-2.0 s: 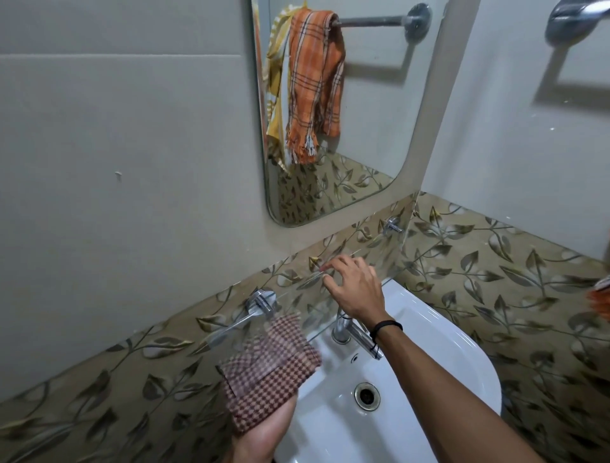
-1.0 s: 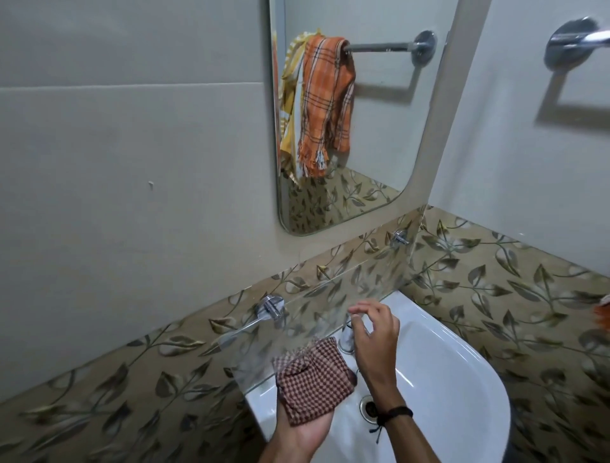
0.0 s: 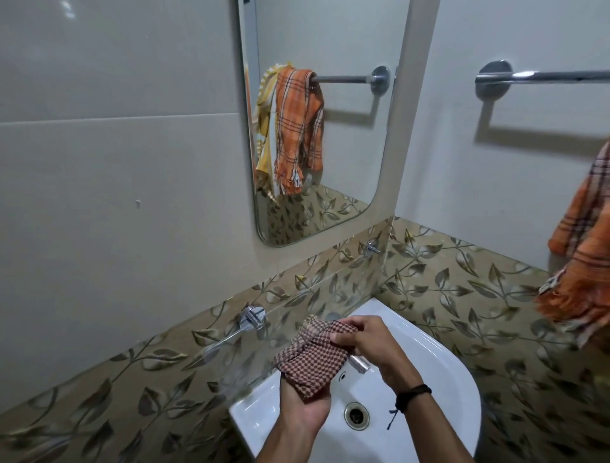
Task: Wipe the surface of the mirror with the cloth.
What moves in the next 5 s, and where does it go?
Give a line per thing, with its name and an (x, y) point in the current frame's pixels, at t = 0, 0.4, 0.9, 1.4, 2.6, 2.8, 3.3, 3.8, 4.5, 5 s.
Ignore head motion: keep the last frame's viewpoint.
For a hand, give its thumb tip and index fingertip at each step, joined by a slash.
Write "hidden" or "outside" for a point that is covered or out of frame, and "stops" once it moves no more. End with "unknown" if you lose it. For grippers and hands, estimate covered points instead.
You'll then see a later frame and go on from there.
red and white checkered cloth: (315, 356) (347, 313) (313, 309) (317, 285) (291, 178) (292, 155) (288, 117) (288, 191) (285, 153) (283, 108)
left hand: (309, 351)/(321, 336) (323, 361)/(334, 355) (293, 304)/(295, 294) (286, 318)/(289, 308) (251, 224)/(249, 187) (250, 223)/(249, 185) (242, 164)/(249, 129) (232, 161)/(241, 127) (216, 37)/outside outside
right hand: (333, 341)/(333, 331) (345, 280)/(346, 275) (309, 291)/(308, 279) (327, 288)/(320, 277) (280, 202)/(287, 172) (282, 176)/(291, 146) (279, 137)/(279, 109) (276, 211)/(280, 180) (269, 173)/(275, 141) (267, 132)/(271, 92)

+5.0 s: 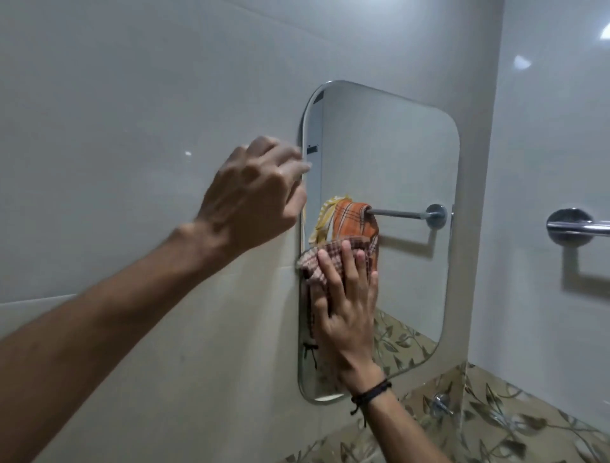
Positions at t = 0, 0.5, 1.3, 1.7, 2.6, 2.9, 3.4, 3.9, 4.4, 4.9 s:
red and white checkered cloth: (335, 263) (334, 221) (342, 144) (346, 115) (358, 100) (372, 136) (410, 138) (418, 128) (423, 132) (422, 131)
left hand: (293, 184)/(299, 167) (287, 148)/(305, 121) (271, 145)/(301, 119) (287, 148)/(302, 124) (298, 161)/(296, 125) (297, 160)/(295, 125) (298, 161)/(297, 127) (298, 163)/(296, 130) (302, 153)/(297, 134) (319, 95)/(326, 64)
right hand: (319, 284)/(325, 248) (319, 248)/(327, 206) (330, 165)/(338, 123) (332, 128)/(340, 87) (351, 107)/(363, 67) (370, 148)/(389, 114) (410, 143)/(428, 116) (418, 132)/(438, 111) (426, 136)/(443, 116) (426, 135)/(442, 115)

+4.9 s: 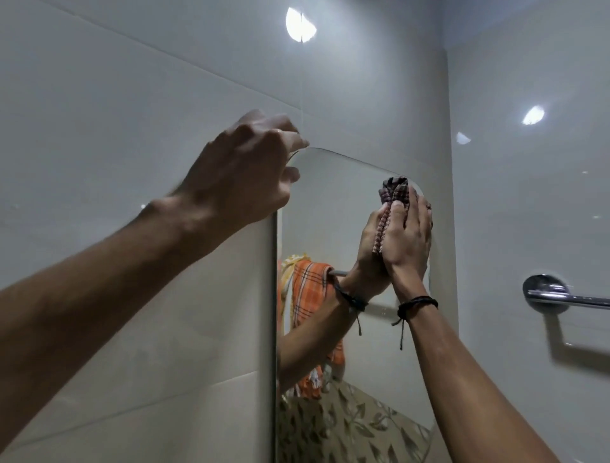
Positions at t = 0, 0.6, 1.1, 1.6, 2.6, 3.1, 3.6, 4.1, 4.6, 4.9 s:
red and white checkered cloth: (396, 199) (413, 204) (410, 206) (398, 215) (352, 244) (339, 244) (325, 248) (312, 283) (361, 291) (353, 238)
left hand: (293, 162)/(300, 130) (296, 162)/(303, 134) (294, 163)/(304, 136) (290, 163)/(301, 142) (290, 161)/(299, 147) (290, 162)/(298, 149) (291, 161)/(297, 146) stops
right hand: (402, 203)/(414, 184) (417, 208)/(429, 196) (416, 211)/(428, 198) (404, 222)/(414, 199) (348, 264)/(356, 225) (332, 268)/(340, 225) (310, 276)/(321, 229) (290, 315)/(305, 265) (352, 305)/(372, 269) (344, 262)/(353, 220)

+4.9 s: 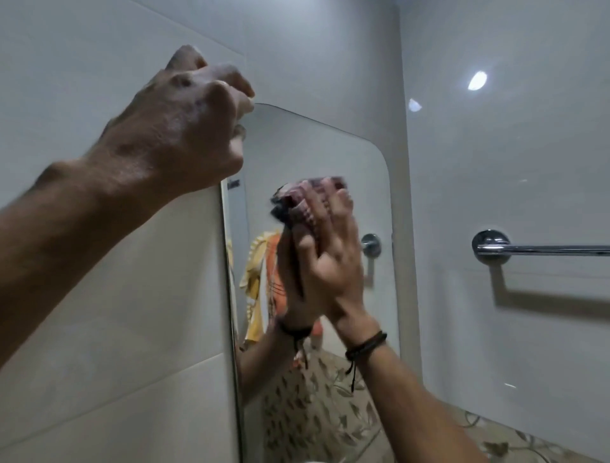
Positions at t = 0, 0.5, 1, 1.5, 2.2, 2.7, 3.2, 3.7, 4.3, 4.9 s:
red and white checkered cloth: (313, 203) (316, 256) (364, 266) (348, 223) (354, 222) (277, 293) (373, 215) (331, 225) (310, 262) (352, 267)
left hand: (234, 118)/(243, 94) (235, 116)/(242, 92) (232, 121)/(234, 119) (234, 121)/(233, 116) (233, 116)/(236, 97) (235, 114)/(240, 94) (234, 114)/(235, 92) (235, 113)/(231, 102) (235, 112)/(233, 101) (233, 118)/(225, 107)
right hand: (304, 229)/(311, 185) (301, 276)/(312, 234) (367, 270)/(382, 248) (346, 230)/(357, 201) (354, 228)/(365, 200) (256, 325)/(264, 275) (375, 219)/(386, 203) (325, 232)/(340, 201) (299, 276)/(313, 235) (355, 269)/(366, 242)

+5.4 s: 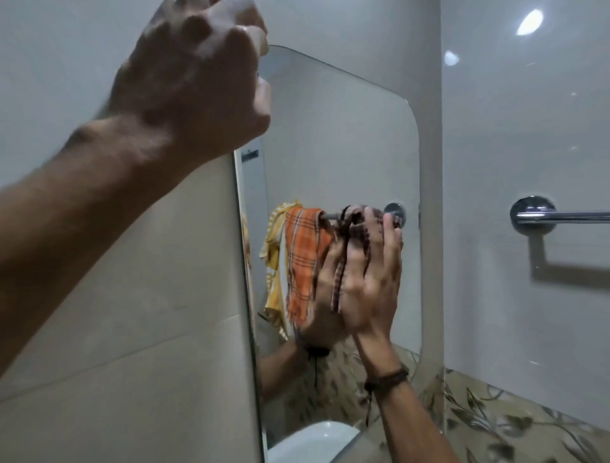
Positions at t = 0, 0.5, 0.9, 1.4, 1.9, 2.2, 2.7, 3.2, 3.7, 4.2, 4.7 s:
red and white checkered cloth: (360, 232) (362, 234) (374, 243) (379, 210) (369, 293) (371, 237) (330, 302) (368, 261) (357, 361) (396, 313) (310, 415)
left hand: (247, 65)/(236, 57) (327, 176)/(338, 149) (296, 188)/(281, 126) (294, 183)/(261, 123) (298, 179)/(259, 126) (296, 183)/(261, 122) (297, 181)/(261, 126) (242, 273)/(242, 233) (244, 274)/(244, 235) (238, 273)/(239, 234) (237, 272)/(242, 235)
right hand: (358, 242)/(371, 208) (358, 249)/(371, 214) (371, 253)/(385, 220) (376, 222)/(384, 191) (356, 309)/(373, 272) (364, 253)/(373, 218) (313, 329)/(324, 285) (360, 275)/(370, 239) (346, 383)/(359, 339) (399, 316)/(410, 289) (282, 442)/(297, 390)

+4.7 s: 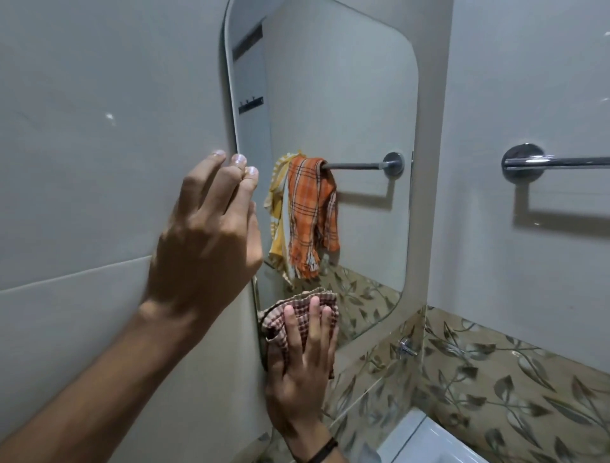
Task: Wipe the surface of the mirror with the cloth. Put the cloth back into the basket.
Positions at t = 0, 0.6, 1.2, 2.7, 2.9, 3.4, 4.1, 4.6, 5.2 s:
red and white checkered cloth: (299, 321) (348, 166) (337, 277) (374, 332) (393, 383) (398, 421) outside outside outside
left hand: (236, 196)/(240, 166) (225, 189)/(240, 163) (225, 200)/(241, 165) (232, 205)/(231, 145) (239, 192)/(242, 144) (268, 259)/(268, 212) outside outside outside
right hand: (276, 339)/(289, 303) (334, 183)/(346, 150) (322, 293)/(335, 259) (380, 329)/(379, 313) (412, 369)/(392, 356) (420, 405)/(394, 387) outside outside outside

